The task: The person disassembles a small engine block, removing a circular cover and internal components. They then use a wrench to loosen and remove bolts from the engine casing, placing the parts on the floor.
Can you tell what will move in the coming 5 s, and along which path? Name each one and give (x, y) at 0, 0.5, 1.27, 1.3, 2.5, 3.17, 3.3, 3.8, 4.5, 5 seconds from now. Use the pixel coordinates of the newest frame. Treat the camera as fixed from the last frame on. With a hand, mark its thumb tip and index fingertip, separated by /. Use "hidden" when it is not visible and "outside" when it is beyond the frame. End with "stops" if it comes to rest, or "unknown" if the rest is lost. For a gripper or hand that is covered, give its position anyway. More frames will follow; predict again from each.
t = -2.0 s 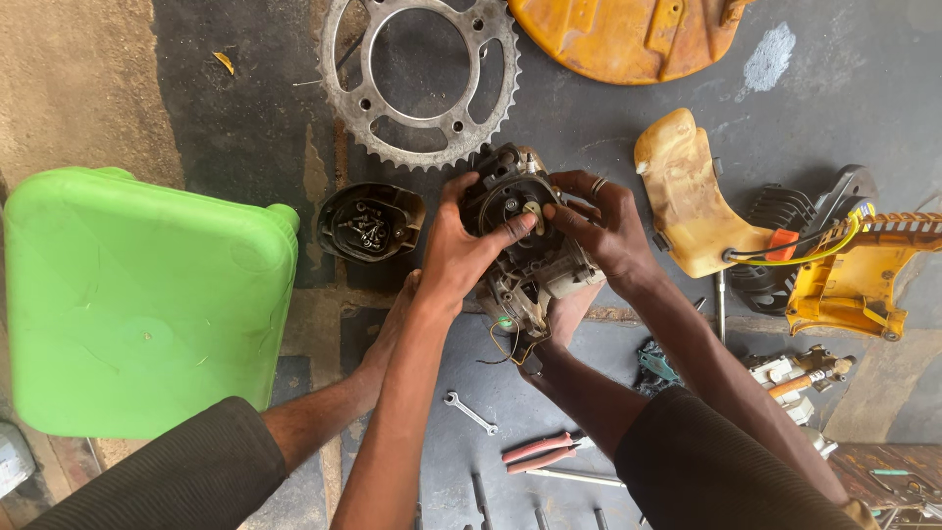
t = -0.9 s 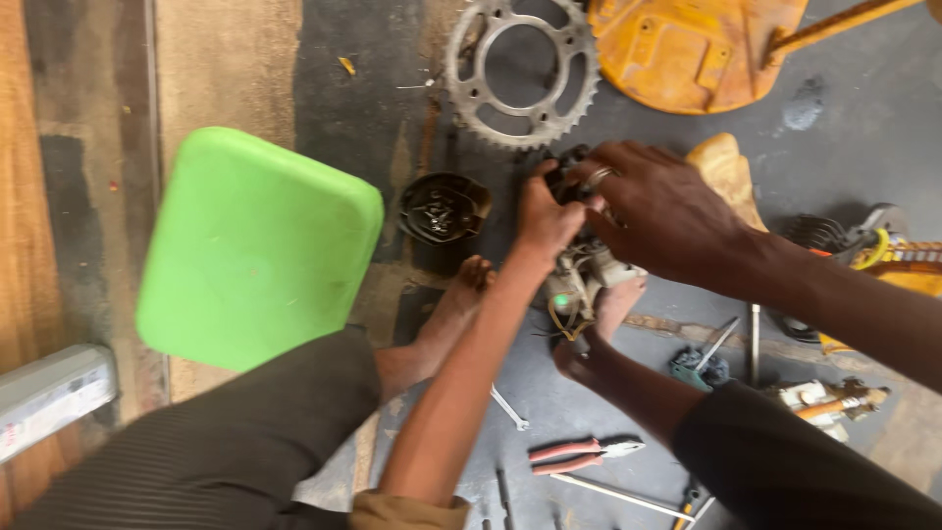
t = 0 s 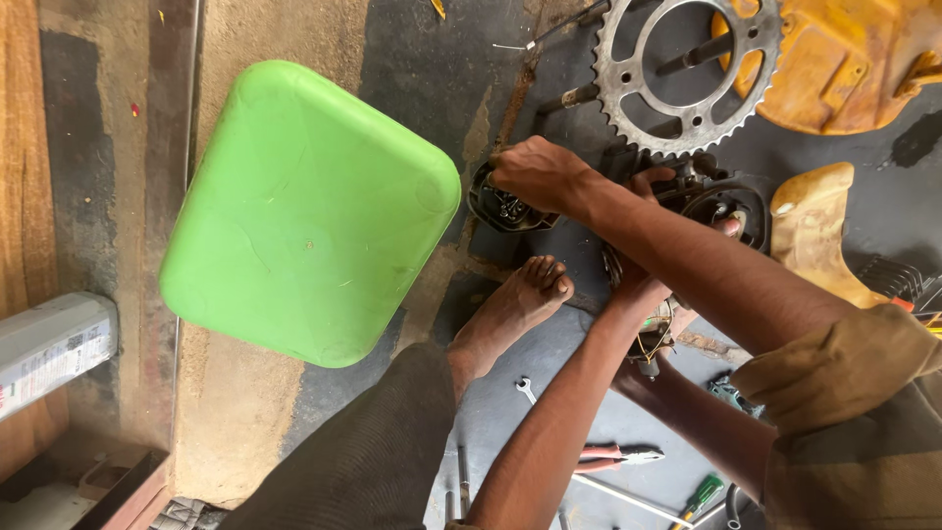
small engine block: (665, 265) (665, 272) (704, 262) (703, 262) (644, 232) (674, 244) (689, 246) (719, 254) (716, 246) (713, 245)
round black cover: (727, 216) (724, 208) (740, 216) (738, 216) (706, 201) (710, 210) (724, 210) (752, 227) (745, 218) (742, 217)
left hand: (735, 227)/(656, 169) (735, 239)/(664, 183) (751, 231)/(680, 184) (748, 230)/(681, 183) (717, 222)/(645, 171) (734, 220)/(663, 175) (743, 222)/(671, 176) (764, 228)/(695, 185) stops
right hand: (489, 175)/(498, 178) (508, 172)/(481, 166) (755, 240)/(742, 220) (746, 242)/(732, 222) (477, 183)/(489, 185) (687, 229)/(674, 209) (741, 228)/(731, 209) (788, 217)/(776, 201) (761, 223)/(760, 205) (762, 219)/(759, 205)

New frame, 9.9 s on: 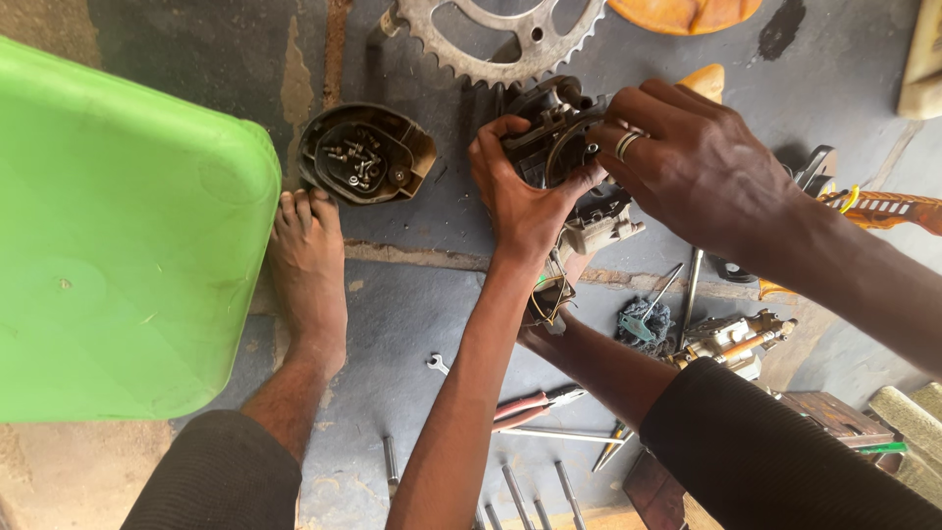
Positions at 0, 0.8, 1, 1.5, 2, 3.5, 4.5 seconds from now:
small engine block: (564, 191) (570, 196) (573, 197) (583, 194) (588, 184) (590, 189) (591, 176)
round black cover: (586, 156) (596, 162) (599, 163) (603, 159) (602, 153) (613, 150) (614, 139)
left hand: (604, 168)/(526, 126) (615, 166)/(531, 124) (614, 169)/(533, 125) (622, 170)/(552, 121) (604, 168)/(549, 107) (587, 149)/(529, 109) (594, 143)/(549, 93)
right hand: (603, 163)/(595, 148) (611, 160)/(613, 94) (624, 173)/(616, 110) (627, 164)/(615, 106) (605, 170)/(611, 103) (611, 165)/(607, 94) (611, 155)/(600, 104)

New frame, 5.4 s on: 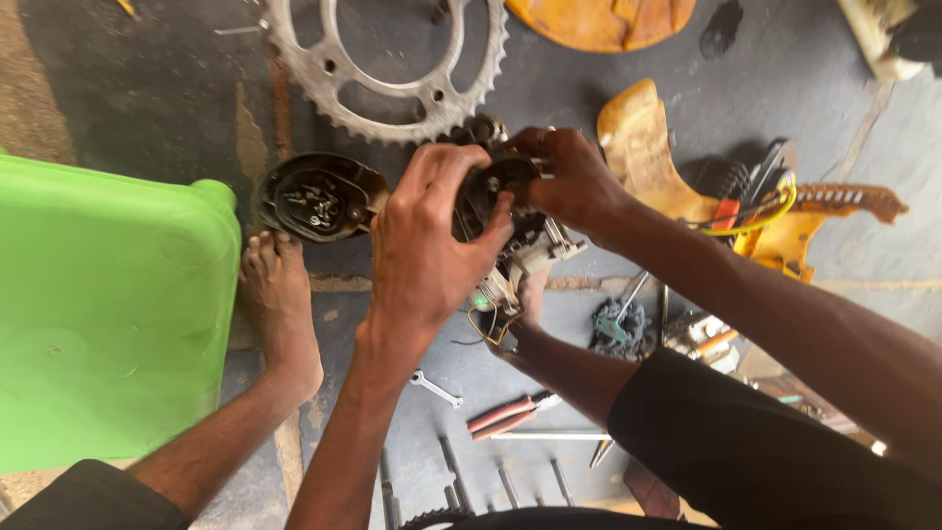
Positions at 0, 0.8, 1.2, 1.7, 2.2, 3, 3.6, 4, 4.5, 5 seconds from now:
small engine block: (497, 233) (517, 237) (523, 241) (523, 242) (525, 242) stops
left hand: (497, 203)/(481, 166) (501, 193)/(503, 173) (500, 210)/(502, 188) (502, 197)/(500, 177) (506, 202)/(500, 178) (501, 199)/(501, 174) (502, 199)/(506, 175) (514, 201)/(504, 172) (514, 202)/(514, 171) (506, 196)/(503, 171)

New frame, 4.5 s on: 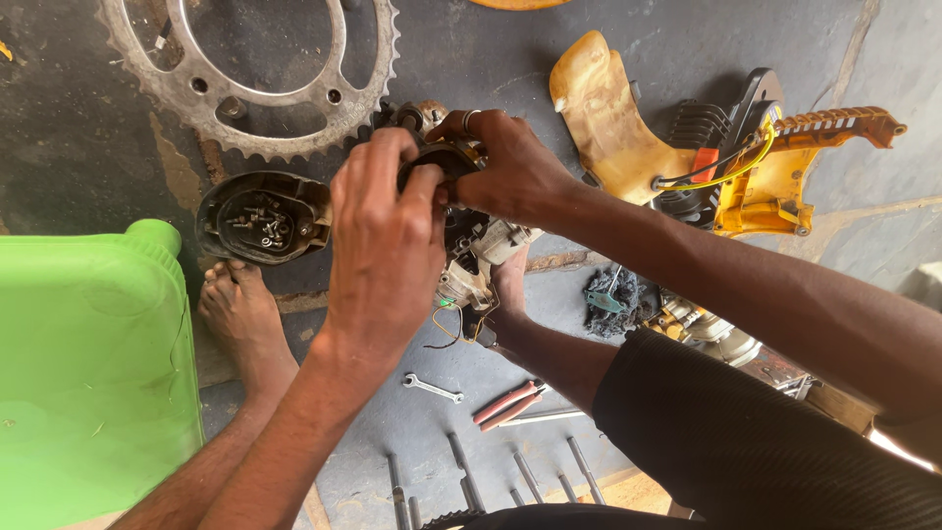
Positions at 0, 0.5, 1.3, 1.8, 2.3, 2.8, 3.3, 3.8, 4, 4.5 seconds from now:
small engine block: (469, 231) (467, 230) (442, 220) (442, 257) (444, 249) (451, 255) (446, 246) (436, 242) (429, 246) (446, 236)
round black cover: (456, 184) (455, 184) (440, 192) (434, 217) (438, 211) (441, 215) (444, 208) (469, 222) (467, 204) (576, 265)
left hand: (438, 197)/(431, 163) (428, 191)/(418, 165) (371, 183)/(376, 178) (412, 237)/(415, 226) (405, 210)/(417, 224) (416, 226)/(423, 223) (405, 214)/(429, 213) (412, 215)/(431, 243) (395, 212)/(421, 215) (453, 234)/(405, 174)
right hand: (445, 193)/(430, 136) (448, 192)/(432, 136) (444, 199)/(435, 116) (464, 204)/(458, 167) (466, 201)/(456, 164) (473, 202)/(460, 163) (485, 220)/(451, 153) (498, 191)/(480, 166) (481, 189)/(474, 139) (538, 242)/(528, 210)

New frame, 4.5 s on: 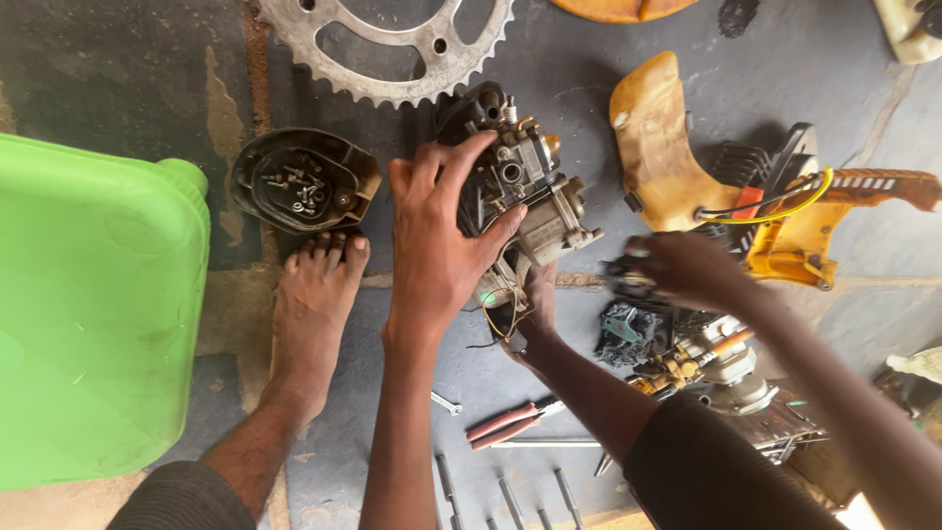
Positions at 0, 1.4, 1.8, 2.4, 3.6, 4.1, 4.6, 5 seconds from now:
small engine block: (515, 213) (505, 208) (504, 204) (510, 203) (515, 203) (520, 202) stops
round black cover: (626, 277) (601, 246) stops
small metal carburetor: (520, 162) (502, 171) (506, 161) (519, 159) (532, 161) (656, 78) (600, 136) (582, 143)
left hand: (522, 213)/(485, 136) (533, 202)/(510, 126) (535, 198)/(512, 128) (540, 193)/(513, 135) (552, 239)/(509, 134) (534, 199)/(518, 134) (498, 161)/(525, 132) (512, 159)/(516, 128)
right hand: (590, 246)/(582, 212) (536, 160)/(520, 145) (522, 147)/(516, 141) (545, 156)/(533, 112) (552, 165)/(526, 129) (685, 80)/(675, 39) (607, 136)/(608, 123) (604, 161)/(613, 121)

